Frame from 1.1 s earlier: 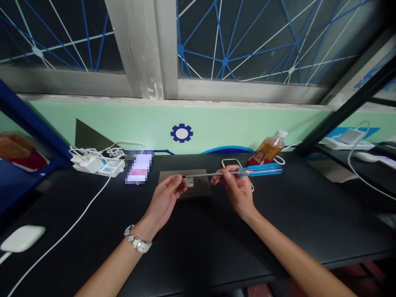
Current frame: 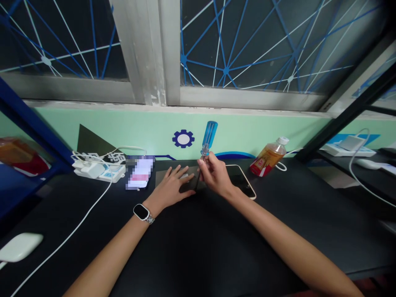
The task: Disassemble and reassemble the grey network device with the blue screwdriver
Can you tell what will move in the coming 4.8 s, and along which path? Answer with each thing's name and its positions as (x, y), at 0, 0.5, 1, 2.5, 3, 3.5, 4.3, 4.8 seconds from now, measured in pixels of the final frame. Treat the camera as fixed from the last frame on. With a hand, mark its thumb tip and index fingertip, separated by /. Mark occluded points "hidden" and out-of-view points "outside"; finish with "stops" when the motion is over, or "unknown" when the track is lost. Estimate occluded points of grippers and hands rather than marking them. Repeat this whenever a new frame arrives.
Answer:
left hand: (194, 193)/(195, 175) (194, 194)/(194, 178) (199, 182)/(200, 181) (202, 183)/(199, 175) (199, 182)/(200, 180) (201, 183)/(197, 177) (198, 182)/(199, 182) (199, 182)/(199, 181)
right hand: (198, 162)/(204, 167) (195, 166)/(201, 169) (190, 169)/(200, 168) (194, 171)/(196, 172) (192, 172)/(195, 166) (193, 172)/(200, 171) (191, 172)/(199, 170) (192, 171)/(197, 174)

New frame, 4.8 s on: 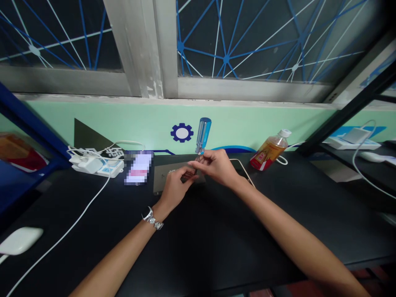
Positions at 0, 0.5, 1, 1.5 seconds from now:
left hand: (198, 176)/(198, 175) (192, 189)/(187, 163) (192, 187)/(188, 165) (193, 187)/(187, 167)

